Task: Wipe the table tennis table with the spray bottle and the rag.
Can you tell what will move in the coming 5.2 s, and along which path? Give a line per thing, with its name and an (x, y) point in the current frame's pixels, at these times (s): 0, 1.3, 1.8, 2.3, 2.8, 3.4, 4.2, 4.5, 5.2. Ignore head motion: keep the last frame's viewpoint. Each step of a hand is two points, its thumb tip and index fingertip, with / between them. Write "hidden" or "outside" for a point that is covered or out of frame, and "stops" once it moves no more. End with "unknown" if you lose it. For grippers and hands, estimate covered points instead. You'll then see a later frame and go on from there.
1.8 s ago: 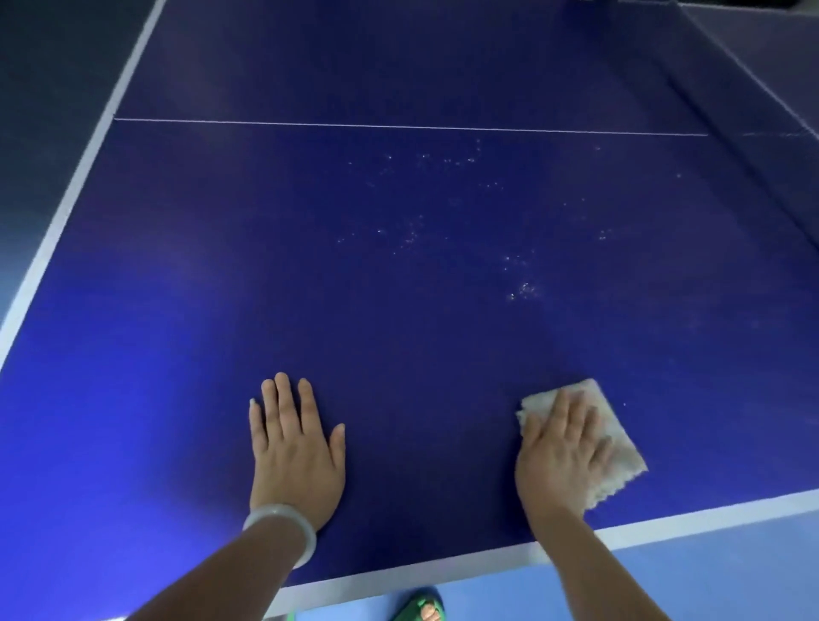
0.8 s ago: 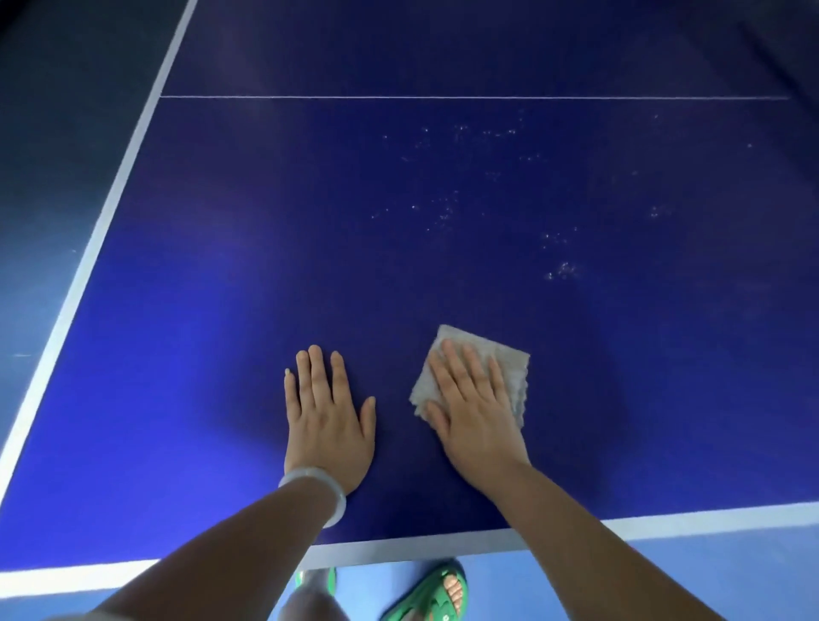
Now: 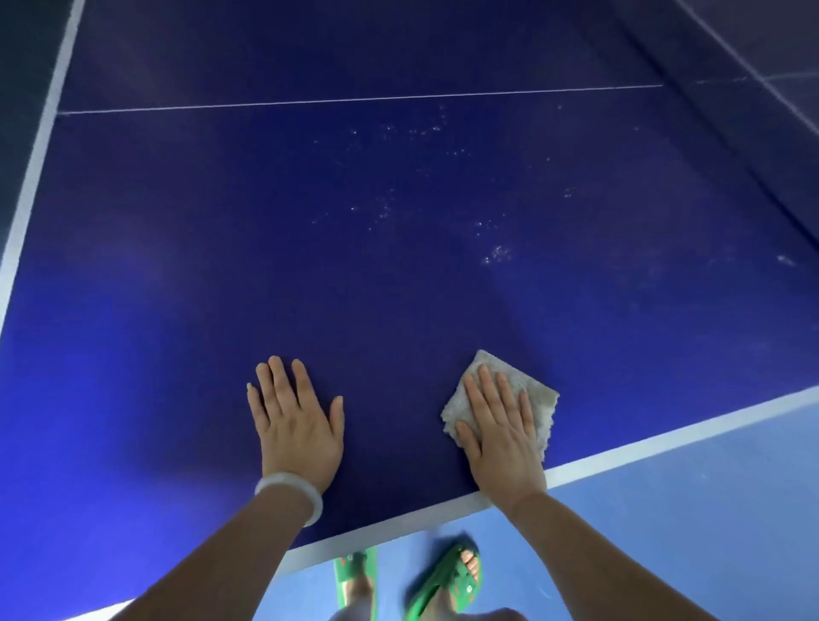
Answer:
light grey rag: (502, 410) (683, 374) (643, 315) (535, 254) (553, 316) (572, 336) (573, 348) (448, 311) (585, 398)
left hand: (332, 398)/(290, 371) (492, 364)/(445, 345) (489, 364)/(444, 345) (487, 364)/(444, 344) (488, 367)/(444, 347) (484, 367)/(447, 340) (433, 400)/(396, 371) stops
right hand: (464, 419)/(473, 375) (642, 361)/(663, 337) (608, 304)/(626, 283) (509, 261)/(511, 232) (530, 332)/(525, 296) (542, 347)/(545, 309) (534, 347)/(547, 318) (410, 321)/(422, 282) (554, 416)/(552, 374)

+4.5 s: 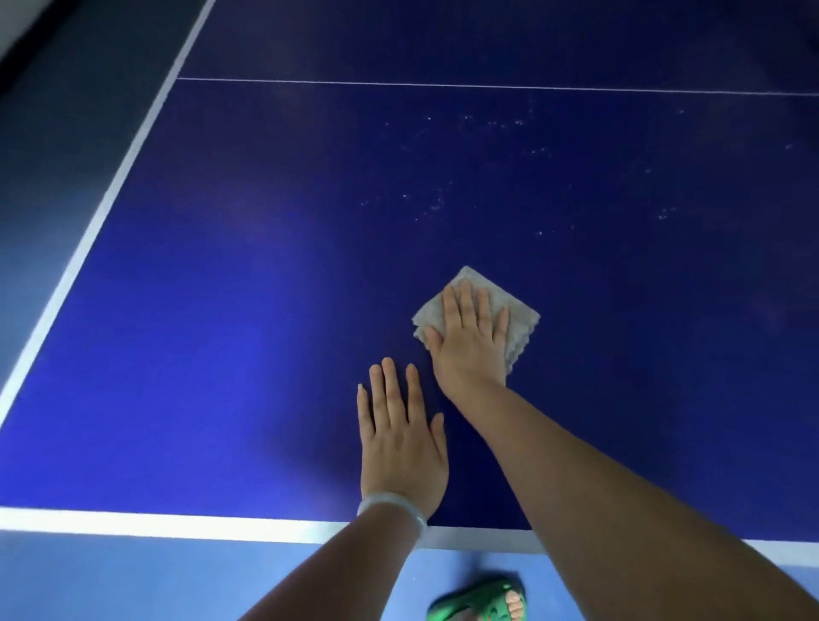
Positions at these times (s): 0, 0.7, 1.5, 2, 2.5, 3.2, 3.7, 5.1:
light grey rag: (476, 321) (616, 462) outside outside outside (800, 353) (763, 300) outside
left hand: (432, 411)/(403, 370) (436, 416)/(407, 375) (622, 403)/(569, 357) (624, 403)/(567, 361) (613, 403)/(561, 367) (670, 340)/(630, 311) (671, 321)/(630, 290) (670, 318)/(630, 288)
right hand: (431, 322)/(456, 283) (570, 472)/(582, 422) (763, 492)/(800, 452) outside (787, 387)/outside (756, 355)/(761, 320) (724, 312)/(725, 272) (784, 334)/(817, 307)

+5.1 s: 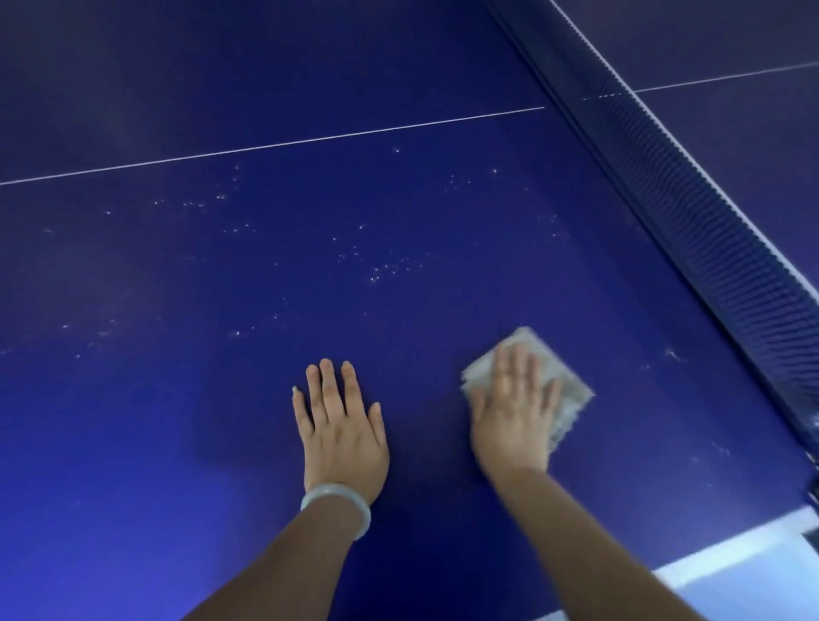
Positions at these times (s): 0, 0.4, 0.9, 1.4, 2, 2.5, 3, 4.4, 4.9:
light grey rag: (527, 388) (601, 434) (630, 450) (761, 459) (714, 426) (693, 374) (642, 333) (607, 358) (621, 387)
left hand: (369, 405)/(338, 373) (371, 404)/(340, 369) (497, 374)/(472, 334) (523, 374)/(477, 341) (519, 373)/(476, 340) (521, 372)/(477, 339) (522, 371)/(473, 343) (523, 370)/(477, 340) (521, 368)/(475, 336)
right hand: (485, 386)/(511, 348) (552, 420)/(580, 389) (585, 460)/(592, 414) (705, 446)/(725, 412) (665, 431)/(679, 389) (650, 366)/(670, 335) (608, 343)/(614, 304) (575, 379)/(572, 333) (581, 398)/(594, 356)

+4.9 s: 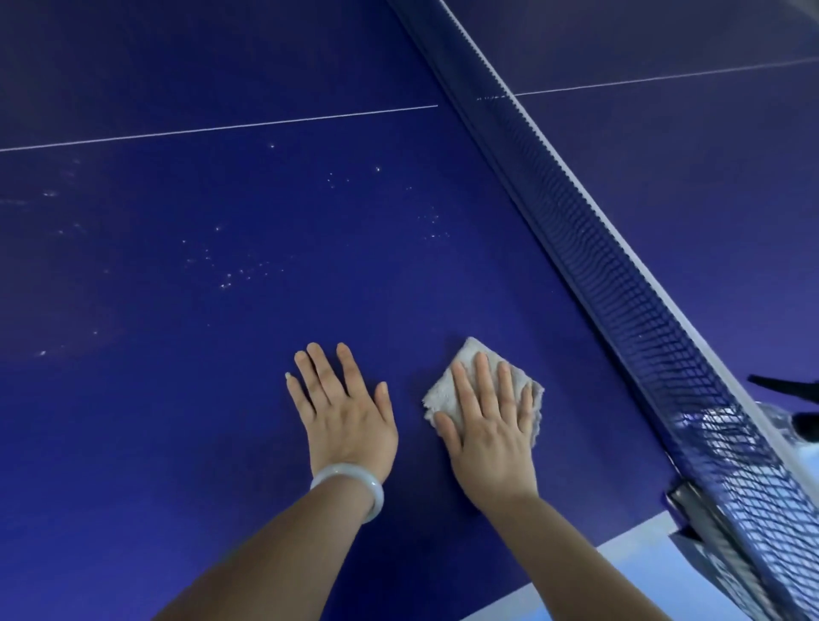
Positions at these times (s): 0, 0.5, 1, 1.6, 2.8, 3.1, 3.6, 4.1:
light grey rag: (484, 397) (482, 351) (501, 240) (457, 174) (349, 154) (442, 150) (396, 201) (371, 229)
left hand: (375, 382)/(332, 348) (364, 343)/(355, 303) (382, 256)/(346, 237) (381, 256)/(346, 244) (383, 258)/(349, 244) (383, 256)/(347, 242) (382, 256)/(349, 230) (224, 331)/(163, 318)
right hand: (441, 412)/(461, 365) (442, 365)/(461, 322) (467, 247)/(482, 214) (426, 176)/(439, 150) (322, 165)/(324, 136) (415, 158)/(422, 130) (370, 214)/(370, 179) (333, 232)/(351, 199)

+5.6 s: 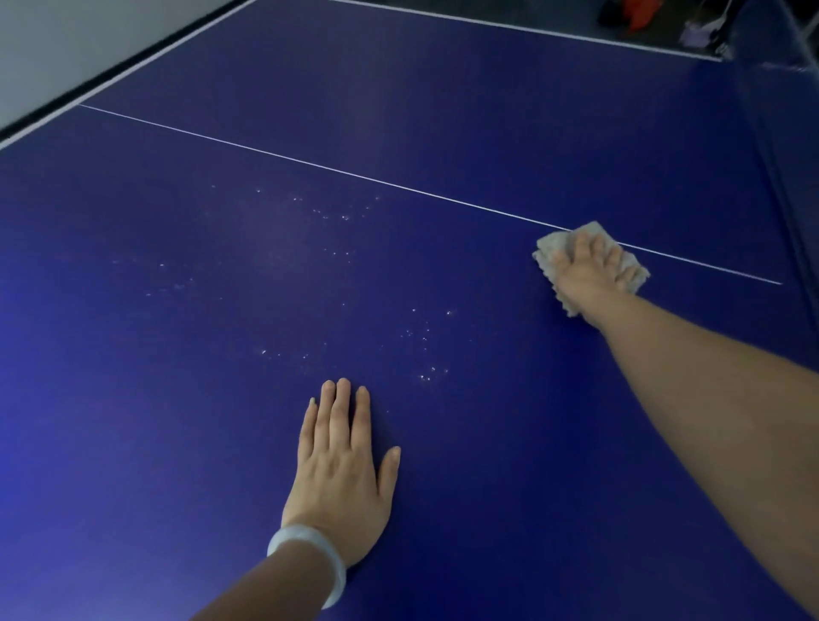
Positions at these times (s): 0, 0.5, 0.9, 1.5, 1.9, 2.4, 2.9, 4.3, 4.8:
light grey rag: (590, 268) (528, 307) (442, 365) (486, 448) (482, 449) (462, 439) (438, 356) (400, 464) (399, 352)
left hand: (391, 443)/(357, 389) (392, 443)/(358, 383) (394, 443)/(358, 384) (363, 440)/(352, 384) (206, 409)/(189, 358) (201, 408)/(193, 358) stops
right hand: (559, 248)/(583, 233) (499, 319)/(495, 282) (411, 378)/(412, 330) (444, 434)/(481, 395) (441, 434)/(480, 396) (423, 411)/(475, 387) (396, 341)/(438, 315) (355, 484)/(384, 426) (357, 342)/(399, 313)

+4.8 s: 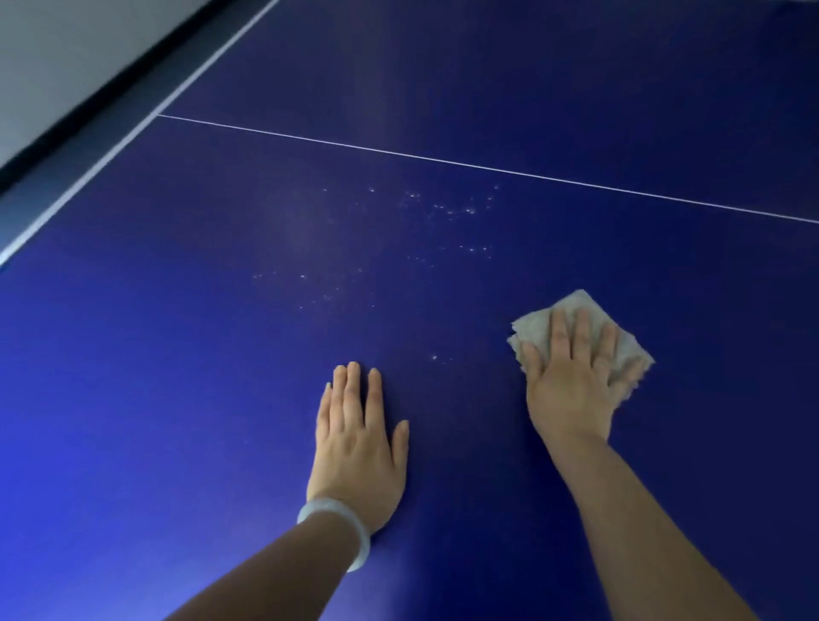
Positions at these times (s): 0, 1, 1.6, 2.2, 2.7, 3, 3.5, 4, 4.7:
light grey rag: (581, 350) (447, 342) (515, 285) (456, 185) (421, 214) (401, 187) (332, 200) (378, 222) (381, 296)
left hand: (399, 417)/(368, 372) (276, 329)/(256, 295) (264, 298)/(236, 278) (263, 294)/(238, 279) (260, 293)/(237, 280) (262, 294)/(240, 282) (263, 296)/(242, 283) (256, 289)/(237, 268) (216, 338)/(212, 306)
right hand: (536, 342)/(566, 309) (407, 351)/(440, 313) (483, 262)/(524, 249) (430, 185)/(447, 162) (385, 210)/(413, 187) (355, 168)/(395, 158) (301, 216)/(309, 188) (344, 235)/(359, 205) (349, 303)/(376, 270)

